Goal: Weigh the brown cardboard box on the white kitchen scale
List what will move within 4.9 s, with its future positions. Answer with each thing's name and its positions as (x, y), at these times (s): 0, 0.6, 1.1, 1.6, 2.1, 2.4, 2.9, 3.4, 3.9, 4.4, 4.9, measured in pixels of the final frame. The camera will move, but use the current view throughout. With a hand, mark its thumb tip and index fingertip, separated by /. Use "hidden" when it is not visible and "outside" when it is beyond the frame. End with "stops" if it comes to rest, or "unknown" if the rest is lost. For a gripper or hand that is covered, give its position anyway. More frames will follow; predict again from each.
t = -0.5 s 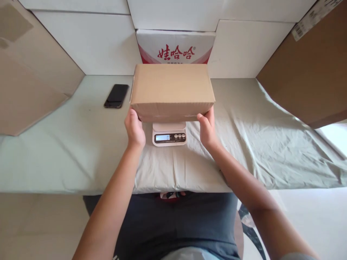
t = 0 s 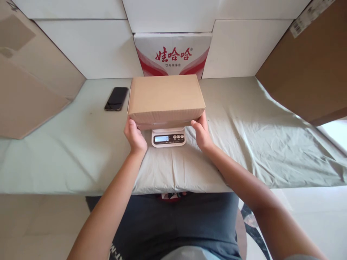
left hand: (129, 118)/(139, 109) (131, 118)/(140, 111) (122, 118)/(131, 103) (111, 114)/(126, 100) (105, 114)/(124, 101) (106, 114)/(126, 102) (107, 112)/(129, 102) (110, 111)/(130, 101) (110, 110)/(130, 100) (122, 111)/(135, 101) (122, 114)/(134, 102)
right hand: (190, 120)/(189, 98) (191, 120)/(192, 98) (200, 115)/(204, 95) (210, 109)/(209, 96) (209, 107)/(207, 98) (209, 106)/(207, 99) (208, 107)/(206, 100) (208, 107)/(205, 100) (208, 107)/(204, 99) (204, 108)/(198, 99) (206, 109)/(199, 98)

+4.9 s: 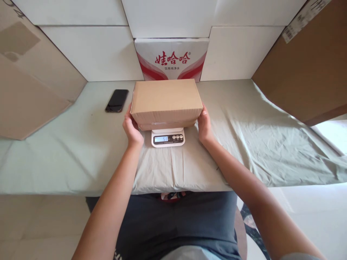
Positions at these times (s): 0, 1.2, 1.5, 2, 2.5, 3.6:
left hand: (123, 115)/(135, 104) (121, 118)/(136, 109) (123, 118)/(138, 110) (124, 118)/(138, 110) (125, 119)/(141, 112) (124, 120)/(141, 112)

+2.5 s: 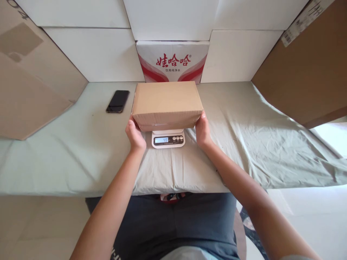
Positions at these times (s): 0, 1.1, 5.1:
brown cardboard box: (167, 105) (167, 106) (167, 88)
left hand: (126, 120)/(141, 113) (125, 121)/(141, 113) (131, 89)/(146, 88)
right hand: (202, 113)/(194, 101) (202, 113)/(194, 101) (190, 88)/(185, 84)

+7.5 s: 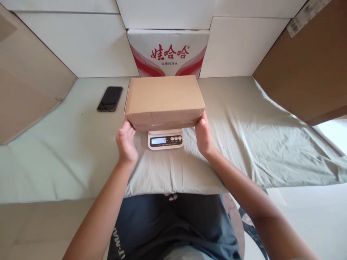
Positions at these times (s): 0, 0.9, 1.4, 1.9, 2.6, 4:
left hand: (119, 128)/(137, 113) (100, 127)/(123, 106) (107, 119)/(124, 106) (110, 119)/(127, 105) (105, 121)/(128, 105) (121, 128)/(139, 116)
right hand: (201, 118)/(191, 102) (210, 113)/(204, 99) (210, 111)/(203, 100) (211, 109)/(202, 100) (208, 110)/(198, 100) (203, 117)/(192, 100)

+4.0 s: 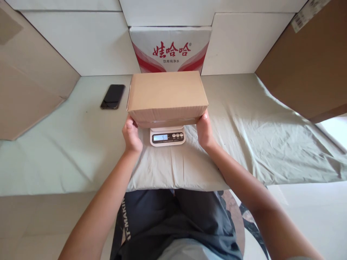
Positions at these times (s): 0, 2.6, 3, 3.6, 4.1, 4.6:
brown cardboard box: (168, 100) (164, 83) (164, 82) (164, 66) (167, 93) (169, 99)
right hand: (205, 113)/(194, 97) (185, 91)/(184, 79) (183, 93)/(182, 82) (184, 81)/(190, 61) (190, 123)/(199, 95) (190, 124)/(201, 98)

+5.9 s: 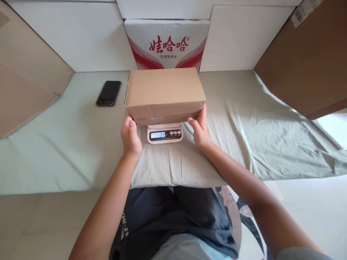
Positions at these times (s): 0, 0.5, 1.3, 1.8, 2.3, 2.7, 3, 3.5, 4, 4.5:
left hand: (130, 119)/(139, 109) (108, 118)/(112, 104) (114, 113)/(122, 100) (113, 113)/(120, 100) (110, 112)/(121, 99) (110, 113)/(121, 99) (111, 114)/(125, 99) (115, 114)/(126, 97) (116, 115)/(131, 99) (121, 118)/(140, 105)
right hand: (188, 120)/(193, 94) (203, 112)/(207, 90) (208, 106)/(208, 94) (208, 105)/(206, 95) (208, 105)/(206, 95) (209, 105)/(206, 95) (208, 105)/(206, 95) (206, 105)/(205, 91) (205, 106)/(197, 90) (201, 108)/(191, 93)

